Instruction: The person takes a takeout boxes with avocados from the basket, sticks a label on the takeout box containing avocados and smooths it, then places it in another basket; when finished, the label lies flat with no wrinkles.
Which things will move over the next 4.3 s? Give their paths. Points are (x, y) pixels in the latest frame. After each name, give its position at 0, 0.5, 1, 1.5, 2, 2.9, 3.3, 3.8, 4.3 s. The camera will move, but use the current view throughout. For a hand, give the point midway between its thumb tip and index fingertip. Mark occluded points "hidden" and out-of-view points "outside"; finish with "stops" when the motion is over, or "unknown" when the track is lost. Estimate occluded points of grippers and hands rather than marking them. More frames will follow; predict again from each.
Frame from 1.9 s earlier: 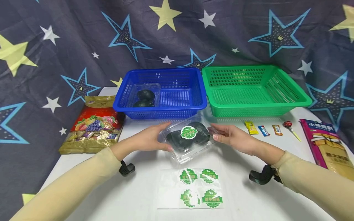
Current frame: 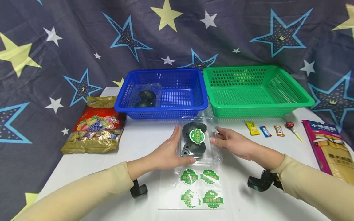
clear plastic box of avocados: (200, 140) (201, 140) (200, 140) (201, 140) (210, 140) (253, 133) (256, 84) (237, 86) (232, 91)
right hand: (219, 133) (219, 128) (221, 133) (222, 132) (231, 133) (280, 122) (285, 71) (255, 74) (248, 84)

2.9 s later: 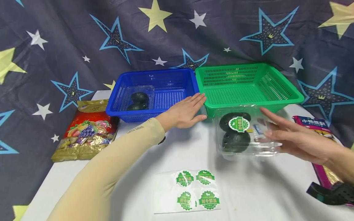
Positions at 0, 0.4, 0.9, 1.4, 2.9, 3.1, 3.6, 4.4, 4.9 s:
clear plastic box of avocados: (245, 131) (246, 82) (229, 85) (224, 90) (220, 94) (216, 92) stops
right hand: (271, 120) (274, 69) (246, 73) (240, 83) (230, 83) (210, 87) (199, 93) (190, 92) (148, 97)

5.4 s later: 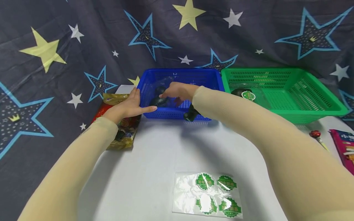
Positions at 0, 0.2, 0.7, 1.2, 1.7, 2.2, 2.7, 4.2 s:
clear plastic box of avocados: (161, 93) (161, 93) (161, 92) (167, 87) (189, 96) (207, 148) (208, 144) (208, 144)
right hand: (170, 92) (170, 92) (166, 89) (177, 77) (210, 87) (233, 145) (230, 142) (223, 131)

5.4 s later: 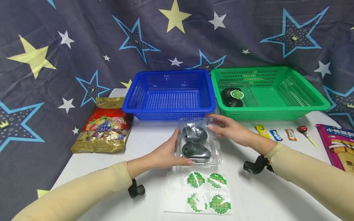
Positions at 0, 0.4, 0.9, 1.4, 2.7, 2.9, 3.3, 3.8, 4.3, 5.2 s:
left hand: (190, 143) (189, 140) (188, 138) (187, 135) (186, 132) (186, 132) (186, 132) (187, 138) unknown
right hand: (213, 121) (217, 122) (225, 130) (229, 136) (229, 135) (229, 134) (229, 133) (228, 134) (227, 134) (206, 179)

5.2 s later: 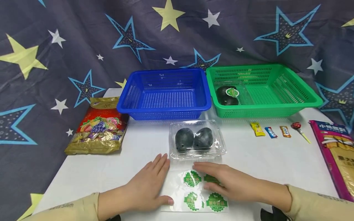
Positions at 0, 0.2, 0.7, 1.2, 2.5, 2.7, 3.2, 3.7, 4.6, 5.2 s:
round green and white label sticker: (192, 179) (192, 179) (192, 179) (191, 182) (202, 130) (200, 130) (194, 133) stops
left hand: (177, 179) (181, 184) (182, 186) unknown
right hand: (202, 177) (197, 181) (194, 184) (192, 184) (199, 135) (198, 129) (193, 133) (193, 133) (200, 148) (191, 143)

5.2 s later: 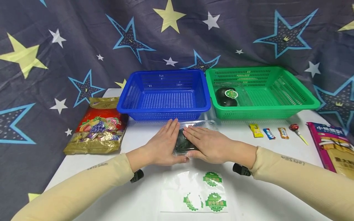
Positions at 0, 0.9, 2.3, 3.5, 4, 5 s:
right hand: (191, 144) (204, 153) unknown

